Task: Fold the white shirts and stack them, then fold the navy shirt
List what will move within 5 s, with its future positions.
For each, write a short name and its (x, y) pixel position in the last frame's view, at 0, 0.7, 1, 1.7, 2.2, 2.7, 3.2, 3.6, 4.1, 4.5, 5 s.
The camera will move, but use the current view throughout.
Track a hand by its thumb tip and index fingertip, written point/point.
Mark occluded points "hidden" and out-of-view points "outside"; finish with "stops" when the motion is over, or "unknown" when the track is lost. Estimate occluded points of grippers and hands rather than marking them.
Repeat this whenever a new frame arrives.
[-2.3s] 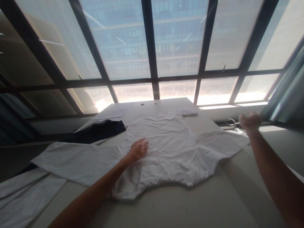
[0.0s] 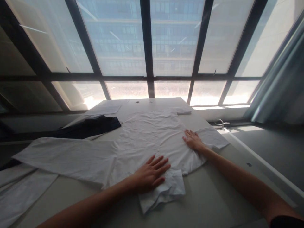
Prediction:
left hand: (165, 181)/(172, 167) (165, 182)/(176, 172) (165, 182)/(175, 172) (158, 163)/(157, 149) (135, 161)/(128, 152) (151, 151)/(151, 143) (153, 152)/(154, 143) (152, 152)/(154, 144) (152, 153)/(154, 144) (155, 154)/(156, 144) (135, 148)/(130, 141)
right hand: (183, 137)/(185, 131) (165, 154)/(162, 146) (178, 149)/(179, 139) (174, 159)/(170, 148) (175, 158)/(173, 147) (160, 150)/(158, 140) (153, 151)/(153, 140) (172, 133)/(174, 127) (175, 131)/(177, 126) stops

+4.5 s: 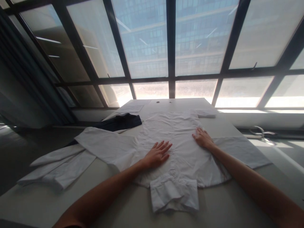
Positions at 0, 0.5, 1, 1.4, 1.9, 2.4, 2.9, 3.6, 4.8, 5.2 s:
left hand: (169, 155)/(172, 145) (152, 145)/(148, 138) (165, 133)/(165, 129) (171, 141)/(172, 135) unknown
right hand: (193, 134)/(196, 129) (194, 135)/(196, 129) (193, 134)/(196, 129) (193, 134)/(195, 129) (187, 135)/(188, 128) (177, 132)/(180, 127) (193, 127)/(196, 123) (184, 131)/(186, 126) (192, 130)/(193, 125) (191, 130)/(193, 125)

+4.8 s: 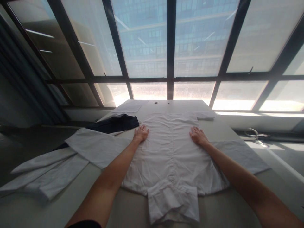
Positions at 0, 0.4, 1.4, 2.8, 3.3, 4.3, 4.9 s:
white long-sleeved shirt: (172, 151) (171, 150) (172, 158) (171, 166) stops
left hand: (149, 129)/(146, 126) (161, 131)/(161, 127) (162, 138)/(161, 132) (164, 143)/(162, 137) (171, 140)/(173, 134) (166, 137)/(165, 131) (151, 133)/(149, 129)
right hand: (191, 132)/(192, 128) (190, 133)/(191, 128) (193, 140)/(193, 134) (189, 143)/(190, 136) (181, 135)/(183, 130) (178, 137)/(179, 131) (195, 133)/(198, 129)

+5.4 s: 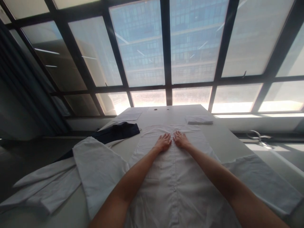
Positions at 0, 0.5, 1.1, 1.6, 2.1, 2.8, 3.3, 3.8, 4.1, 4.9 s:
white long-sleeved shirt: (174, 172) (174, 172) (173, 168) (172, 166) (172, 165) (172, 165) (174, 168) (172, 167) (173, 167) (171, 166)
left hand: (172, 141)/(172, 136) (164, 136)/(163, 132) (163, 135)/(162, 131) (163, 133)/(162, 129) (168, 130)/(169, 127) (160, 128)/(159, 126) (160, 138)/(160, 133) (151, 136)/(149, 133) (151, 136)/(149, 132) (148, 135)/(147, 131)
right hand: (174, 137)/(175, 133) (189, 132)/(191, 128) (187, 124)/(189, 122) (192, 122)/(194, 119) (172, 129)/(173, 125) (186, 126)/(187, 123) (181, 137)/(184, 133) (193, 137)/(194, 133) (192, 137)/(194, 133) (189, 136)/(191, 132)

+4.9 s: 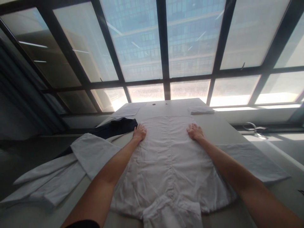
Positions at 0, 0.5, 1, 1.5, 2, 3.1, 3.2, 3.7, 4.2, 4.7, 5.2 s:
left hand: (147, 129)/(146, 126) (160, 133)/(158, 128) (158, 132)/(158, 129) (158, 133)/(157, 129) (158, 133)/(157, 129) (167, 137)/(167, 131) (167, 137)/(167, 131) (152, 131)/(151, 128) (153, 132)/(151, 129) (163, 135)/(163, 131) (169, 132)/(168, 127)
right hand: (188, 129)/(190, 125) (188, 129)/(190, 125) (188, 129)/(190, 126) (189, 130)/(190, 127) (180, 134)/(179, 130) (183, 133)/(185, 128) stops

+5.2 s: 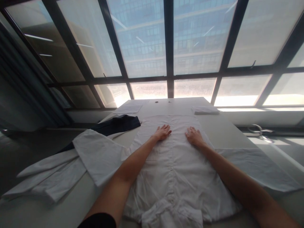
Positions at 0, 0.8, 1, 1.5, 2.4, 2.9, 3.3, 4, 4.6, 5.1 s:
left hand: (170, 131)/(170, 127) (170, 124)/(169, 120) (171, 122)/(170, 120) (153, 119)/(151, 117) unknown
right hand: (186, 133)/(187, 129) (186, 133)/(187, 128) (186, 133)/(187, 128) (185, 133)/(187, 128) (185, 133)/(185, 128) (175, 129)/(176, 124) (191, 123)/(193, 119) (184, 133)/(185, 127) (192, 133)/(193, 126) (179, 149)/(180, 140)

